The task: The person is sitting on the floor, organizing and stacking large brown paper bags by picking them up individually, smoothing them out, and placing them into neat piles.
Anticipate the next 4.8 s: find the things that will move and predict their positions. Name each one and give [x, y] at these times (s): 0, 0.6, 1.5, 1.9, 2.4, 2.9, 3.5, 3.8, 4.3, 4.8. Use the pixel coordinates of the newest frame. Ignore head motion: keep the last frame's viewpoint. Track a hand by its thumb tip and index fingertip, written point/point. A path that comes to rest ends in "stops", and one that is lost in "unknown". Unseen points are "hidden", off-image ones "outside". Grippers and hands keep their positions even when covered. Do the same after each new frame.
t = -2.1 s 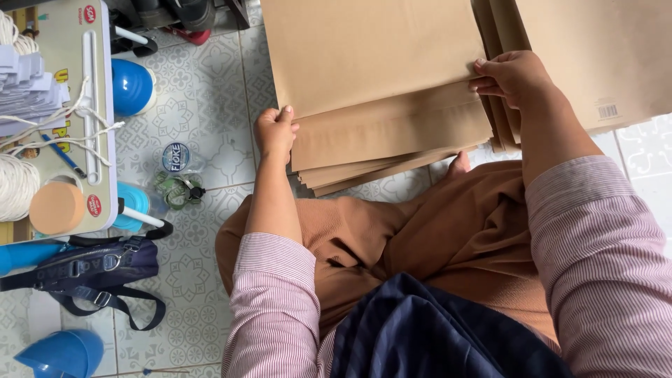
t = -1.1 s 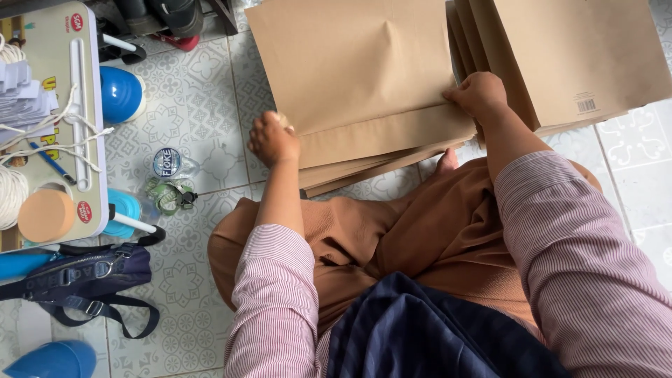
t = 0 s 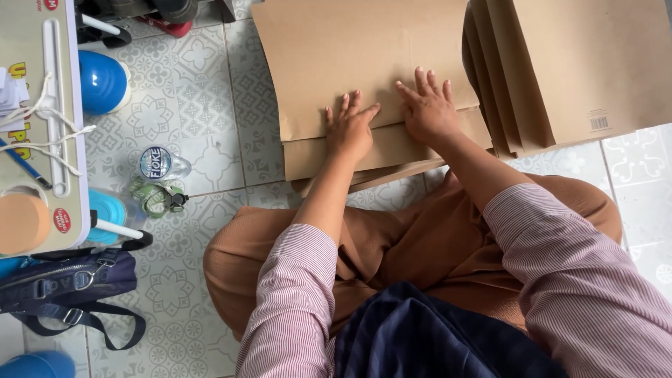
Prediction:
large brown paper bag: [370, 63] [369, 72] [373, 89] [373, 84] [367, 61] outside [374, 73] [373, 73] [372, 67] [378, 70]
left hand: [366, 125]/[378, 106] [374, 126]/[380, 113] [309, 125]/[276, 110] [307, 131]/[272, 100] [262, 65]/[264, 60] [242, 62]/[235, 43] [287, 132]/[286, 136] [293, 125]/[282, 116] [287, 123]/[277, 117] [290, 129]/[277, 118]
right hand: [405, 106]/[399, 85] [384, 126]/[390, 101] [454, 95]/[472, 74] [450, 74]/[481, 31] outside outside [473, 92]/[469, 89] [467, 89]/[473, 90] [477, 79]/[480, 81] [464, 95]/[474, 84]

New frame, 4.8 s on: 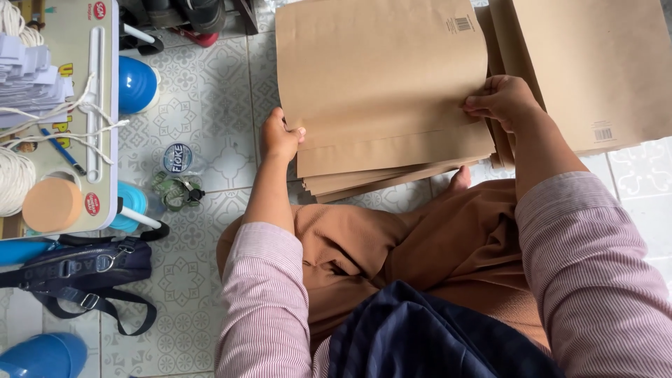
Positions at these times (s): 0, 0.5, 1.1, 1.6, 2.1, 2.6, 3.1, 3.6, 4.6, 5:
large brown paper bag: [386, 76] [383, 74] [381, 75] [377, 75] [373, 71] [374, 74] [367, 75] [368, 74] [371, 83] [375, 79]
left hand: [301, 130]/[289, 118] [292, 113]/[292, 118] [292, 129]/[292, 135] [294, 137]/[293, 148] [300, 128]/[302, 101] [405, 115]/[385, 91] [402, 124]/[411, 105] [418, 124]/[409, 99] [340, 129]/[316, 117] [354, 132]/[330, 114]
right hand: [468, 101]/[478, 92] [478, 79]/[477, 88] [472, 92]/[474, 96] [463, 110]/[474, 113] [463, 115]/[470, 121] [461, 118]/[467, 118] [459, 120]/[469, 118] [432, 111]/[442, 82] [423, 120]/[426, 99] [386, 137]/[390, 112]

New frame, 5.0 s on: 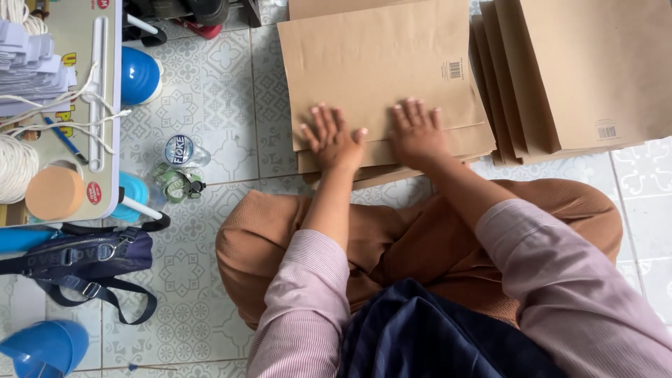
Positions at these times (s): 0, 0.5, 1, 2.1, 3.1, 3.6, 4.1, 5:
large brown paper bag: [382, 73] [381, 78] [380, 92] [372, 88] [385, 94] [401, 56] [616, 15] [568, 53]
left hand: [360, 128]/[335, 109] [332, 125]/[309, 113] [385, 137]/[379, 115] [322, 67]/[292, 59] [329, 117]/[313, 106] [381, 114]/[347, 91] [546, 88]/[524, 54] [529, 111]/[510, 76]
right hand: [392, 133]/[396, 107] [455, 109]/[470, 93] [369, 91]/[366, 75] [416, 45]/[431, 22] [449, 108]/[474, 104] [508, 64]/[505, 59] outside [638, 98]/[648, 94]

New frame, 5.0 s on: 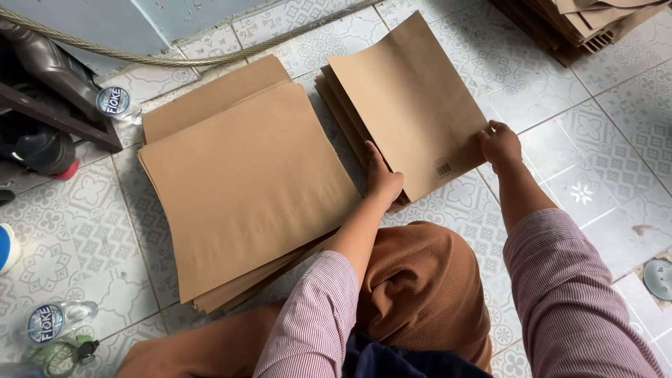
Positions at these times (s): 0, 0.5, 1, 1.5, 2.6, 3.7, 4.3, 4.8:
large brown paper bag: [410, 110] [416, 133] stops
large brown paper bag: [250, 187] [250, 187] [252, 187] [256, 188] [243, 188] [245, 167] [244, 175] [243, 167]
left hand: [393, 172]/[368, 142] [269, 184]/[241, 165] [192, 251]/[179, 249] [194, 250]/[176, 251] [152, 244]/[153, 234] [195, 247]/[158, 232] [169, 247]/[165, 246] [162, 242]/[169, 243]
right hand: [482, 132]/[491, 125] [394, 118]/[396, 102] [312, 191]/[337, 160] [333, 179]/[342, 161] [326, 166]/[333, 168] [333, 180]/[341, 175] [337, 168]/[343, 169] [342, 163]/[346, 167]

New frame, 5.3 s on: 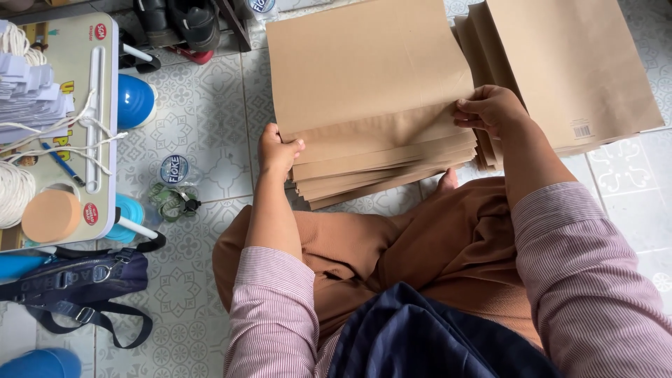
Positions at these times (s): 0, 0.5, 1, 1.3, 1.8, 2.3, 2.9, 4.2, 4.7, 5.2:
large brown paper bag: [370, 78] [371, 74] [372, 72] [370, 68] [374, 70] [374, 69] [372, 76] [363, 89] stops
left hand: [301, 141]/[286, 132] [304, 138]/[287, 131] [287, 127]/[288, 135] [286, 121]/[289, 127] [296, 138]/[286, 130] [289, 121]/[292, 128] [292, 141]/[293, 151] [291, 153]/[293, 155] [315, 140]/[327, 122] [371, 138]/[346, 115]
right hand: [458, 99]/[467, 99] [461, 97]/[467, 98] [466, 88]/[466, 97] [464, 83]/[466, 93] [460, 92]/[464, 91] [466, 81]/[463, 93] [460, 103]/[466, 110] [446, 124]/[434, 103] [411, 120]/[429, 101] [409, 126]/[426, 101]

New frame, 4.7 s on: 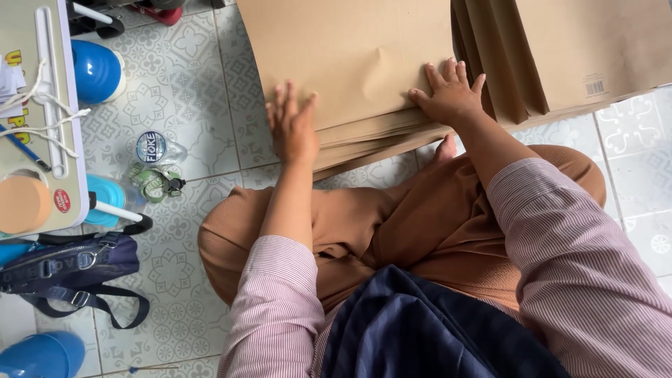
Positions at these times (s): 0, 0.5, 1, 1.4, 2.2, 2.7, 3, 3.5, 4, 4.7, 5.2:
large brown paper bag: [349, 53] [351, 58] [348, 58] [349, 60] [357, 62] [347, 57] [345, 60] [363, 55] [354, 20] [369, 67] [374, 69]
left hand: [303, 119]/[315, 97] [364, 113]/[335, 88] [377, 120]/[367, 95] [379, 117]/[363, 93] [320, 120]/[286, 111] [354, 121]/[318, 95] [323, 103]/[270, 102] [276, 96]/[263, 103] [261, 76]/[255, 74] [272, 104]/[277, 89] [273, 121]/[261, 111]
right hand: [409, 90]/[429, 65] [406, 96]/[425, 66] [382, 106]/[392, 82] [422, 91]/[437, 67] [401, 102]/[412, 77] [377, 112]/[383, 86] [435, 84]/[450, 62] [460, 81]/[476, 15] [459, 2]/outside [482, 59]/[476, 47] [470, 76]/[470, 81]

